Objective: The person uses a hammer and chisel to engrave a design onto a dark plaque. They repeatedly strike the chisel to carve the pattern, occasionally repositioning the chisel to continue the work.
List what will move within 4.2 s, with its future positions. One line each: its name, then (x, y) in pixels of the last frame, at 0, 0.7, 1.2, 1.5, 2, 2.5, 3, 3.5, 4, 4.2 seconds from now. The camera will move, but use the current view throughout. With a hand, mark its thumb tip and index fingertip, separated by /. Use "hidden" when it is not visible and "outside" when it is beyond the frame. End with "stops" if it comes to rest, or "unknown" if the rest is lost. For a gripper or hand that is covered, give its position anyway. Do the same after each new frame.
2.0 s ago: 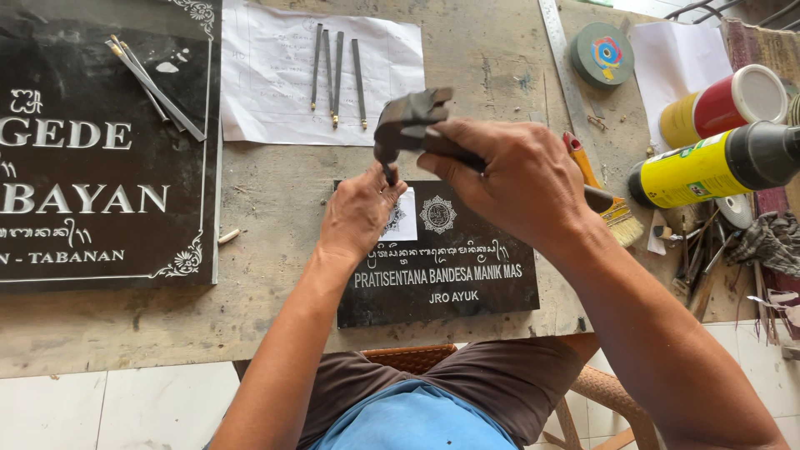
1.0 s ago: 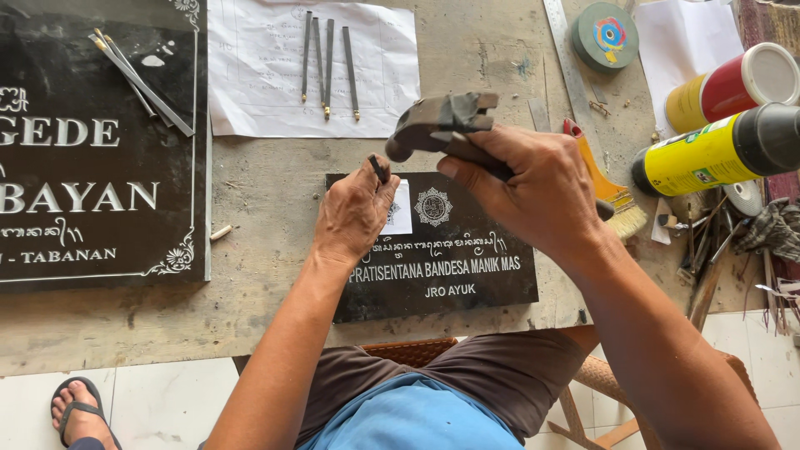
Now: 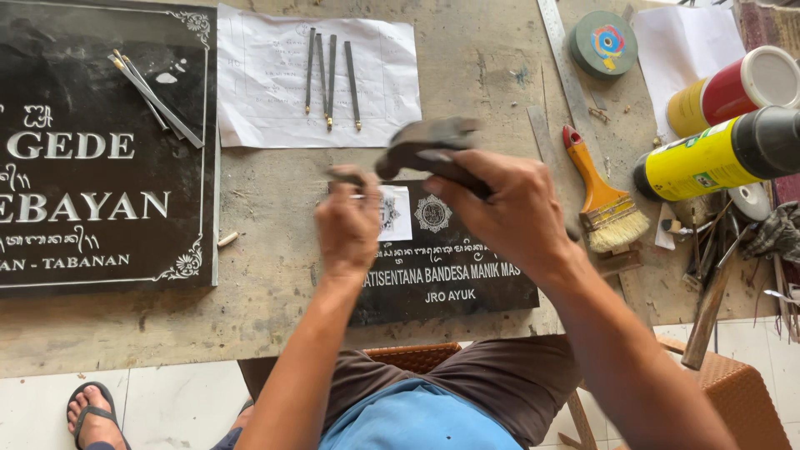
claw hammer with dark handle: (450, 169) (500, 209) (501, 206) (499, 169) (437, 158) (425, 157) (449, 160) (445, 171) (427, 174) (422, 171)
thin dark metal chisel: (348, 183) (302, 182) (387, 182) (386, 179) (390, 184) (386, 184) (371, 185) (381, 191) (381, 193) (386, 196)
left hand: (369, 180)/(360, 175) (327, 178)/(314, 172) (402, 193)/(391, 194) (401, 193)/(388, 194) (407, 193)/(392, 196) (400, 190)/(391, 192) (390, 190)/(385, 194) (396, 194)/(387, 198) (396, 199)/(380, 176) (397, 197)/(387, 195)
right hand: (433, 188)/(437, 161) (484, 202)/(483, 210) (486, 198)/(483, 210) (480, 182)/(484, 166) (423, 171)/(424, 151) (408, 170)/(412, 150) (428, 179)/(436, 167) (429, 180)/(438, 165) (406, 193)/(415, 163) (413, 195)/(427, 170)

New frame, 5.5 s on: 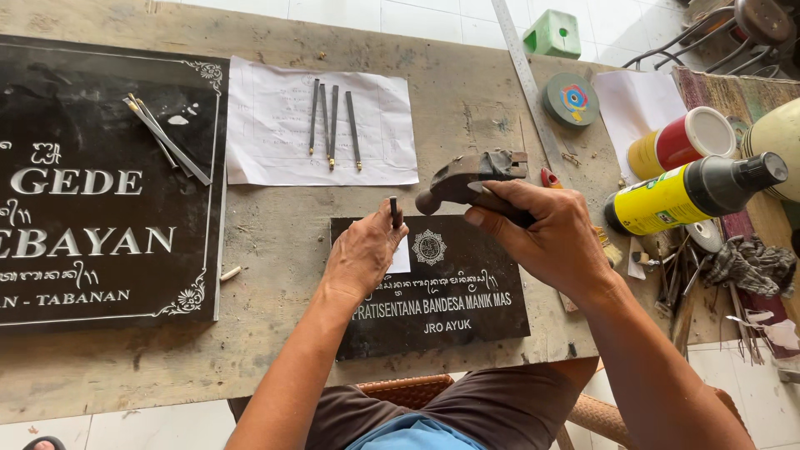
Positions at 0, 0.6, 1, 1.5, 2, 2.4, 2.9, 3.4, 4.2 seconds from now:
claw hammer with dark handle: (495, 202) (463, 191) (452, 189) (463, 187) (456, 186) (448, 190) (455, 214) (438, 210) (474, 216)
thin dark metal chisel: (395, 212) (396, 218) (396, 218) (403, 214) (398, 215) (393, 217) (385, 227) (385, 229) (394, 216)
right hand: (470, 213)/(476, 192) (442, 202)/(443, 183) (443, 208)/(444, 191) (452, 200)/(451, 183) (444, 197)/(447, 178) (432, 206)/(441, 193) (442, 223)/(447, 214) (423, 228)/(436, 205) (453, 230)/(458, 209)

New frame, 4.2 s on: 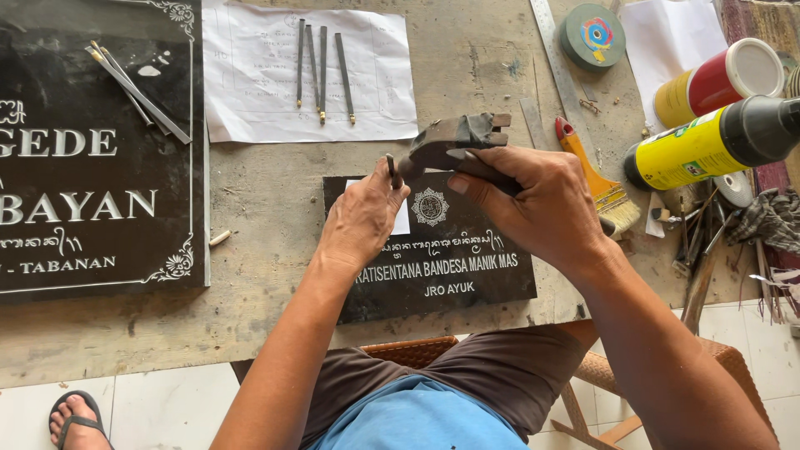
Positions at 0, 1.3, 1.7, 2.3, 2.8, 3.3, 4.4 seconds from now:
claw hammer with dark handle: (480, 167) (481, 144) (484, 151) (483, 153) (468, 159) (456, 154) (444, 166)
thin dark metal chisel: (394, 172) (406, 174) (411, 178) (396, 174) (392, 180) (396, 183) (394, 186)
right hand: (456, 184)/(462, 161) (461, 158)/(464, 128) (464, 157)/(469, 122) (457, 166)/(463, 141) (446, 174)/(467, 166) (438, 165)/(449, 142) (430, 180)/(441, 159)

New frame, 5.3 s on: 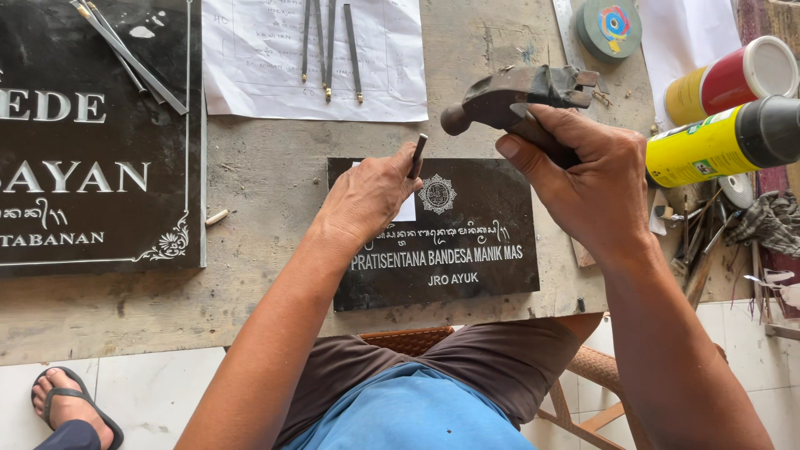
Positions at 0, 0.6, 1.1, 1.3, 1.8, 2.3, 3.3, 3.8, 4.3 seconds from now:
claw hammer with dark handle: (535, 131) (508, 126) (518, 146) (509, 150) (490, 139) (451, 150) (501, 152) (520, 145) (527, 131)
thin dark metal chisel: (416, 156) (425, 155) (421, 157) (403, 164) (402, 169) (394, 173) (387, 156) (417, 161) (420, 161)
left hand: (419, 186)/(409, 167) (421, 187)/(413, 163) (418, 188)/(414, 166) (412, 188)/(401, 173) (412, 186)/(398, 171) (406, 188)/(395, 169) (403, 179)/(394, 161) (412, 188)/(417, 155) (415, 192)/(417, 159)
right hand: (505, 142)/(517, 110) (482, 139)/(494, 104) (490, 156)/(503, 123) (485, 164)/(494, 133) (463, 155)/(468, 128) (427, 169)/(435, 137) (472, 164)/(478, 135) (489, 158)/(501, 122) (496, 139)/(507, 108)

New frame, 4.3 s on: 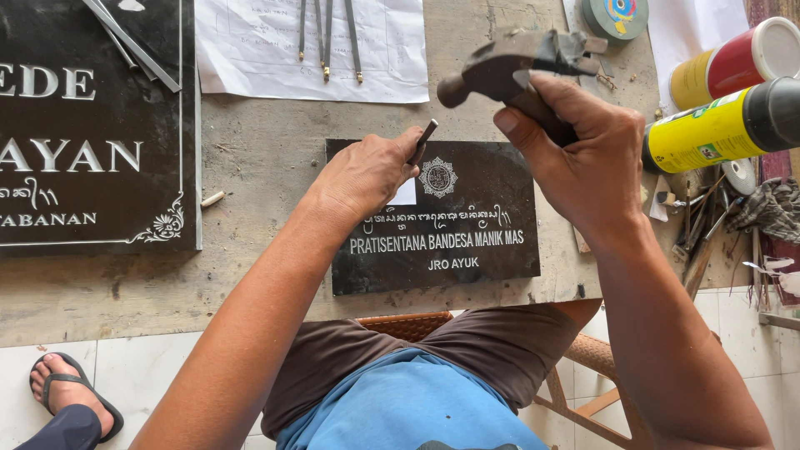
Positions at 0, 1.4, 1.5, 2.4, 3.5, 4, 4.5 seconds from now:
claw hammer with dark handle: (535, 108) (488, 111) (496, 104) (547, 111) (493, 147) (450, 133) (448, 123)
thin dark metal chisel: (422, 143) (408, 146) (411, 139) (426, 137) (375, 150) (372, 158) (383, 154)
left hand: (417, 174)/(419, 140) (414, 171)/(404, 154) (412, 172)/(409, 147) (422, 172)/(421, 138) (398, 161)/(386, 157) (394, 164)/(384, 158) (399, 164)/(389, 147)
right hand: (502, 116)/(514, 84) (461, 123)/(469, 89) (465, 123)/(474, 89) (518, 121)/(527, 99) (472, 159)/(480, 136) (427, 152)/(433, 120) (429, 142)/(439, 117)

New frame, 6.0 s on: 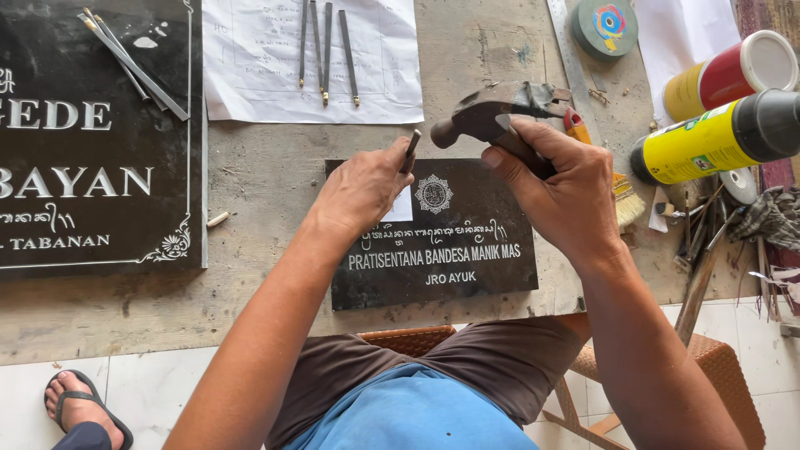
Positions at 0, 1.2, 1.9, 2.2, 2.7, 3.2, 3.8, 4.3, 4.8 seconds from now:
claw hammer with dark handle: (518, 145) (467, 127) (446, 146) (465, 148) (451, 129) (444, 117) (506, 206) (509, 187) (497, 143)
thin dark metal chisel: (410, 151) (402, 159) (375, 160) (379, 164) (382, 164) (381, 154) (364, 149) (397, 148) (391, 163)
left hand: (410, 178)/(402, 159) (405, 182)/(400, 160) (396, 172)/(384, 149) (397, 173)/(387, 162) (396, 171)/(386, 158) (398, 171)/(390, 148) (393, 154)/(378, 153) (409, 173)/(396, 173) (404, 177)/(390, 177)
right hand: (489, 155)/(499, 125) (442, 137)/(455, 110) (431, 162)/(436, 133) (441, 162)/(458, 147) (425, 146)/(447, 133) (418, 135)/(430, 110) (491, 191)/(487, 201) (491, 182)/(489, 183) (475, 154)/(481, 136)

